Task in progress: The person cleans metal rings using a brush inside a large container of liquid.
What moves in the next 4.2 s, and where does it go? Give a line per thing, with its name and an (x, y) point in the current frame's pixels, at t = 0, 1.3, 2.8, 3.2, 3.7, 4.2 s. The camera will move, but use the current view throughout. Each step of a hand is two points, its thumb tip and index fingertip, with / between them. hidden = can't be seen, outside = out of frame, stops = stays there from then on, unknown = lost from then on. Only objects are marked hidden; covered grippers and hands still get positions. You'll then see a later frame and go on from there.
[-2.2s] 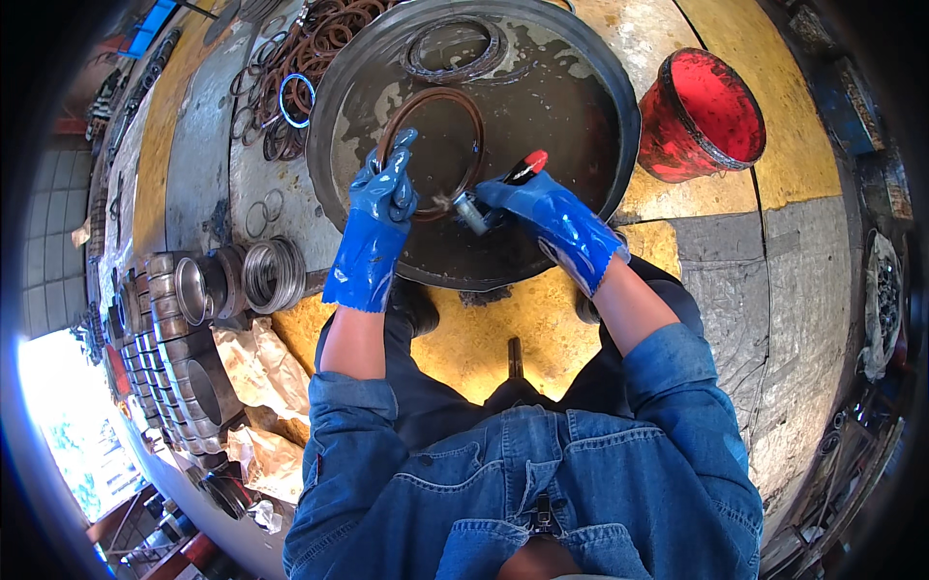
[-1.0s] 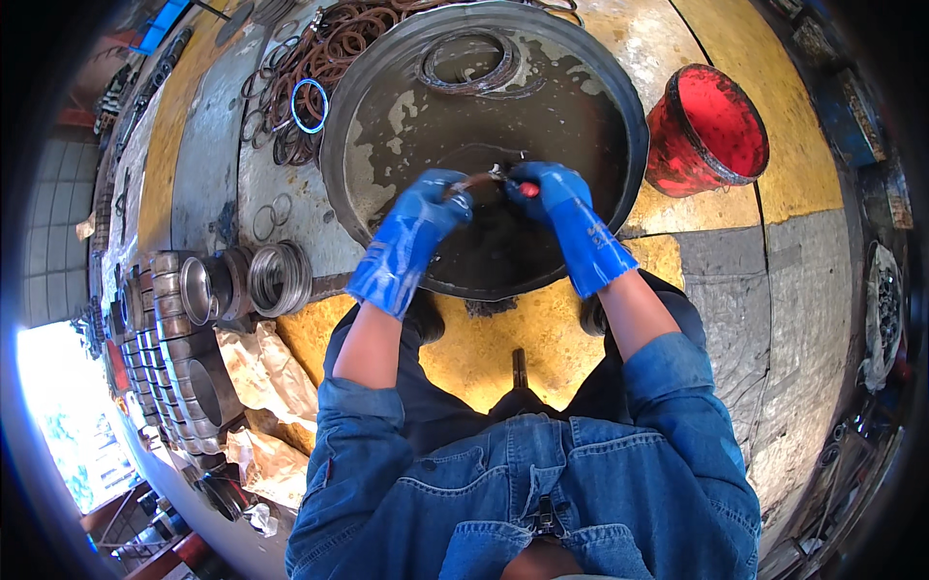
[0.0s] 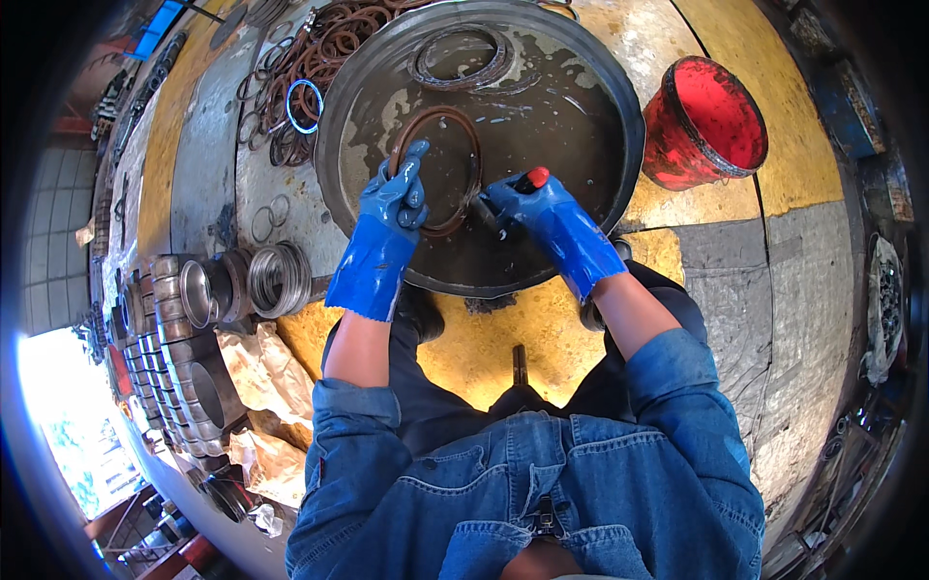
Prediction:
rusty brown metal ring: (434, 171) (463, 172) (446, 181) (439, 185) (429, 161) (435, 158)
paintbrush with red-tipped black handle: (508, 197) (511, 172) (500, 178) (531, 146) (512, 189) (486, 208)
left hand: (412, 164)/(422, 148) (448, 174)/(453, 162) (418, 170)/(433, 159) (406, 171)/(424, 160) (398, 161)/(417, 147) (385, 146)/(419, 142)
right hand: (492, 193)/(494, 202) (499, 174)/(501, 168) (499, 177)/(493, 164) (521, 143)/(516, 135) (499, 182)/(495, 191) (477, 204)/(469, 199)

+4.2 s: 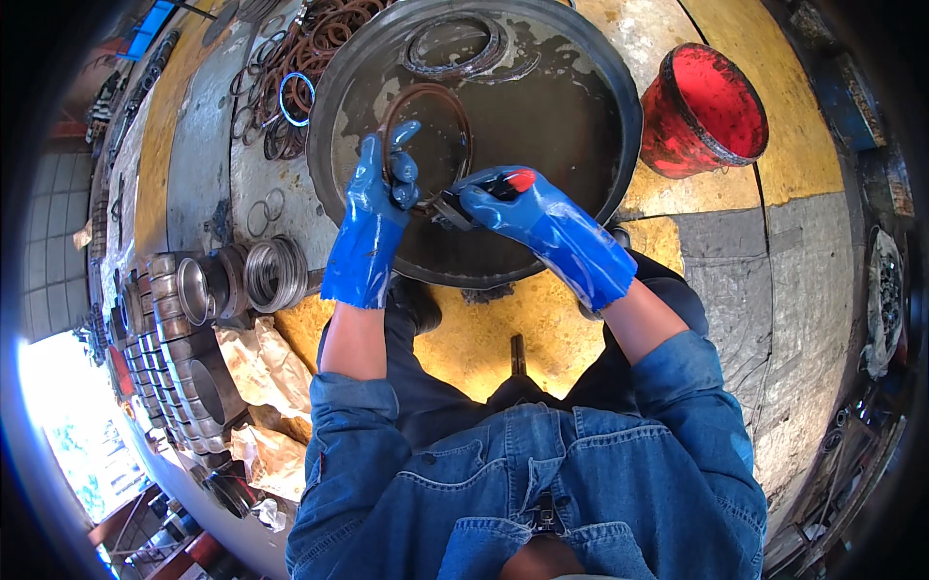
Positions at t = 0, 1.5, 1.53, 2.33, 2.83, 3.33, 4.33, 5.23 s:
rusty brown metal ring: (427, 148) (493, 183) (492, 185) (520, 184) outside hidden hidden hidden
paintbrush with red-tipped black handle: (479, 197) (523, 122) (518, 125) (576, 112) (597, 95) (578, 100) (596, 92) (513, 135)
left hand: (375, 137)/(410, 132) (499, 249)/(498, 246) (497, 249)/(497, 247) (528, 251)/(532, 244) outside (435, 196)/(422, 168) (481, 185)/(474, 182) (439, 186)/(440, 177)
right hand: (470, 193)/(462, 188) (506, 130)/(501, 116) (500, 129)/(496, 116) (563, 101)/(566, 95) (580, 88)/(584, 82) (563, 96)/(564, 95) (576, 92)/(579, 93) (494, 129)/(489, 142)

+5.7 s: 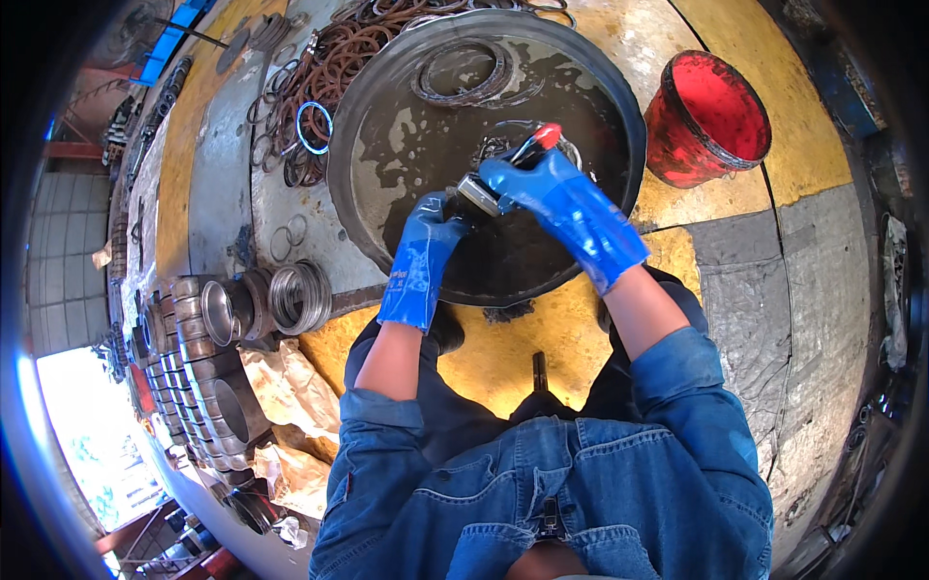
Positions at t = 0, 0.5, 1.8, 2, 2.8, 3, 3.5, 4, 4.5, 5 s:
rusty brown metal ring: (489, 201) (494, 197) (481, 208) (457, 180) (445, 191) (458, 196) (441, 176) (463, 184) stops
paintbrush with red-tipped black handle: (505, 170) (549, 167) (537, 212) (516, 202) (558, 169) (527, 145) (526, 192) (507, 191) (507, 190) (511, 184)
left hand: (468, 213)/(460, 199) (474, 202)/(474, 193) (464, 192)/(471, 189) (426, 172)/(433, 168) (394, 178)/(411, 174) (418, 178)/(433, 178) (411, 175)/(421, 166) (437, 180)/(448, 172) (447, 183)/(458, 182) (450, 181)/(461, 177)
right hand: (487, 167)/(489, 168) (541, 176)/(556, 176) (531, 222)/(536, 216) (501, 197)/(492, 202) (548, 161)/(544, 172) (536, 135)/(510, 136) (515, 182)/(513, 194) (505, 197)/(501, 179) (506, 193)/(502, 181) (497, 196)/(491, 180)

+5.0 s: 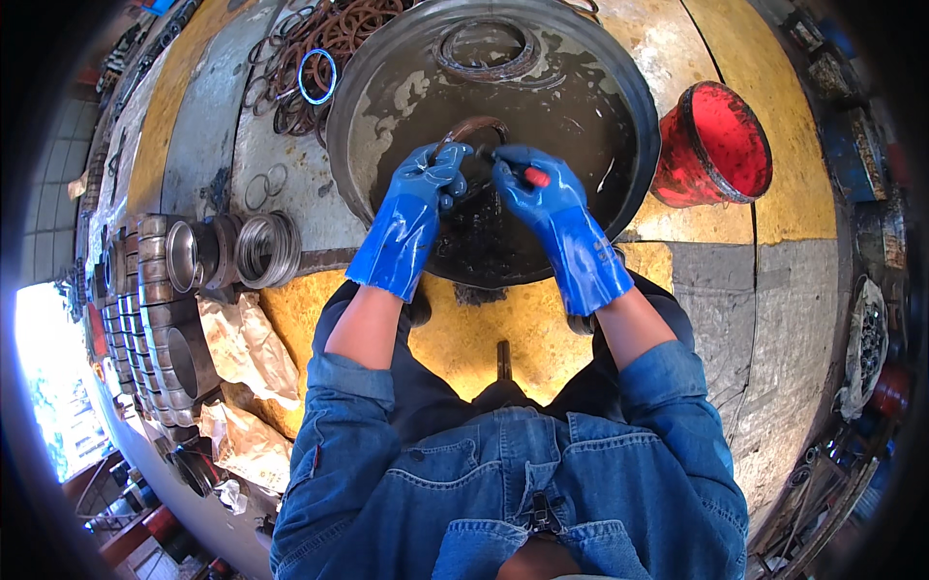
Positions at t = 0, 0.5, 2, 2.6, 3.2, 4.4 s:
rusty brown metal ring: (470, 162) (476, 160) (471, 161) (470, 182) (451, 148) (466, 189)
paintbrush with red-tipped black handle: (517, 168) (520, 189) (499, 205) (484, 182) (499, 201) (567, 169)
left hand: (456, 153)/(466, 152) (460, 152)/(470, 153) (446, 155)/(455, 152) (427, 155)/(439, 162) (407, 142)/(429, 139) (444, 180)/(456, 181)
right hand: (500, 178)/(496, 160) (499, 190)/(499, 196) (497, 198)/(482, 198) (494, 194)/(472, 160) (493, 193)/(483, 201) (566, 156)/(562, 170)

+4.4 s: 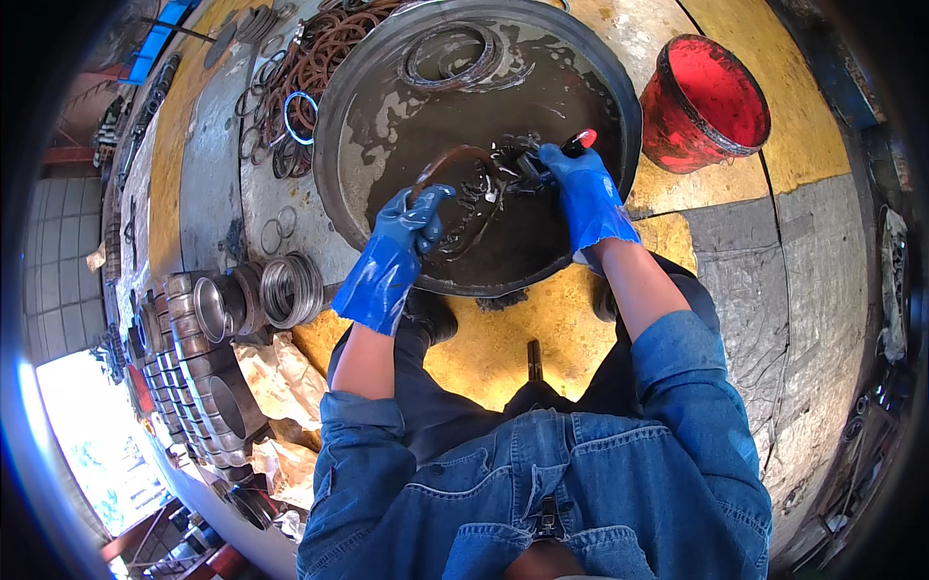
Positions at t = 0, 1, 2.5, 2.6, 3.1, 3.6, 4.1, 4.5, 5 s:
rusty brown metal ring: (454, 202) (431, 149) (448, 190) (452, 192) (438, 195) (448, 190) (434, 190) (441, 180) (445, 175)
paintbrush with red-tipped black handle: (552, 159) (552, 163) (503, 158) (475, 181) (523, 163) (515, 148) (486, 154) (517, 148) (484, 178)
left hand: (430, 198)/(444, 195) (374, 175)/(395, 154) (427, 183)/(427, 176) (430, 180)/(432, 172) (405, 180)/(417, 172) (423, 182)/(433, 169) (398, 177)/(412, 165) (414, 176)/(426, 159) (432, 174)/(439, 165)
right hand: (546, 146)/(548, 161) (546, 138)/(542, 140) (474, 160)/(465, 154) (450, 185)/(441, 168) (505, 158)/(505, 164) (498, 146)/(500, 149) (466, 166)/(457, 150) (499, 153)/(498, 147) (482, 183)/(464, 159)

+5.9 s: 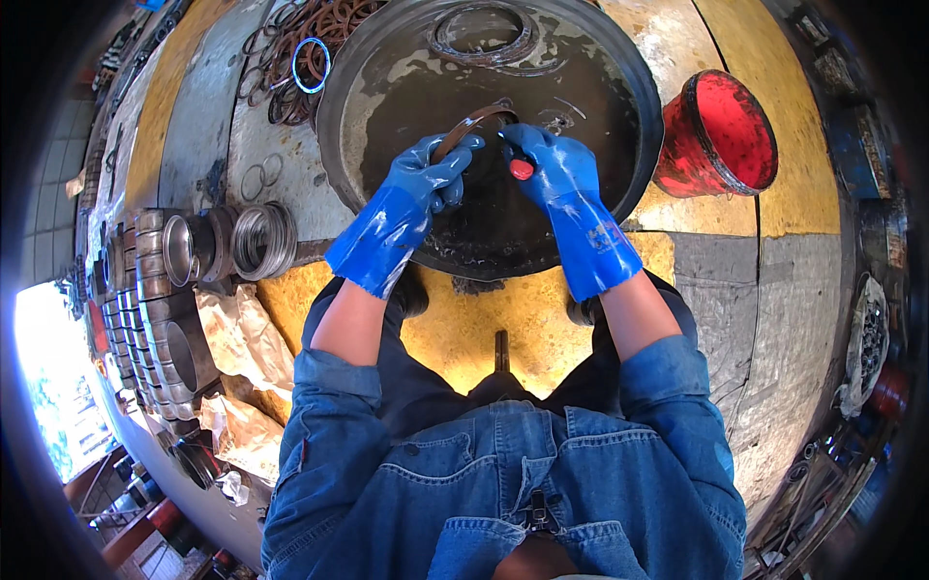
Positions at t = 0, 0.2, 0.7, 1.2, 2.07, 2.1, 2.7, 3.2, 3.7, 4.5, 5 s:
rusty brown metal ring: (476, 152) (481, 147) (462, 146) (453, 143) (460, 141) (461, 143) (471, 147) (461, 127) (492, 180) (462, 160) (445, 173)
paintbrush with red-tipped black handle: (514, 151) (528, 158) (520, 147) (513, 167) (519, 157) (520, 149) (507, 184) (542, 159) (507, 181) (553, 138) (546, 151)
left hand: (468, 152)/(473, 146) (472, 151)/(478, 140) (449, 145)/(456, 133) (424, 137)/(438, 124) (436, 141)/(447, 128) (439, 141)/(450, 129) (451, 149)/(460, 136) (421, 136)/(422, 127) (487, 190)/(493, 165) (440, 168)/(450, 148) (416, 147)/(421, 142)
right hand: (509, 152)/(509, 138) (502, 164)/(508, 160) (510, 144)/(506, 124) (497, 168)/(493, 167) (497, 163)/(494, 154) (500, 158)/(498, 143) (495, 172)/(494, 182) (515, 151)/(516, 162) (508, 177)/(510, 164) (552, 118)/(540, 119) (524, 150)/(535, 151)

